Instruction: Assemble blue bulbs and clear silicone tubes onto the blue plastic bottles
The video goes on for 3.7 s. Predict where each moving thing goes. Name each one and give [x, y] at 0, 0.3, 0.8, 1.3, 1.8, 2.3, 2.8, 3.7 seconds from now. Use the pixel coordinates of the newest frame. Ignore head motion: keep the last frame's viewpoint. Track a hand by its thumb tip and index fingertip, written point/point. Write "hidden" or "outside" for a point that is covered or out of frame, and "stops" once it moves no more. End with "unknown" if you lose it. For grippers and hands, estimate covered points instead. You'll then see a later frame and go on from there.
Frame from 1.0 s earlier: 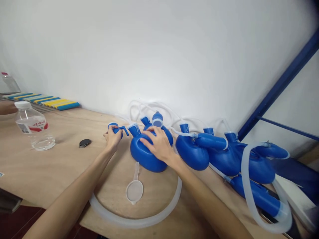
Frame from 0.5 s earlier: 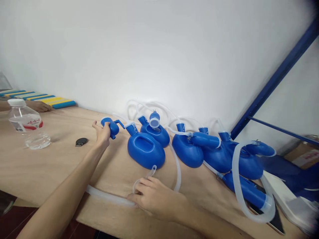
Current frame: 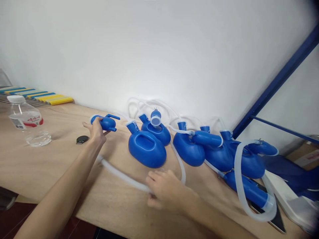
blue bulb with handle: [106, 123] [109, 121] [130, 125] [120, 121] [129, 124] [128, 126] [127, 125] [128, 122]
clear silicone tube: [149, 190] [165, 157] [184, 134] [187, 133] [174, 145] [159, 173] [170, 160] [184, 178]
translucent round cap with strap: [159, 171] [171, 161] [189, 148] [192, 147] [173, 150] [168, 162] [163, 177] [163, 176]
left hand: [103, 117]/[87, 117] [107, 115]/[99, 117] [128, 119]/[119, 115] [117, 116]/[112, 118] [125, 118]/[122, 119] [118, 121]/[119, 124] [117, 121]/[119, 128] [120, 114]/[119, 118]
right hand: [148, 196]/[151, 188] [166, 159]/[167, 161] [183, 140]/[179, 140] [185, 139]/[181, 140] [170, 149]/[165, 147] [159, 178]/[163, 179] [173, 163]/[172, 172] [156, 143]/[146, 137]

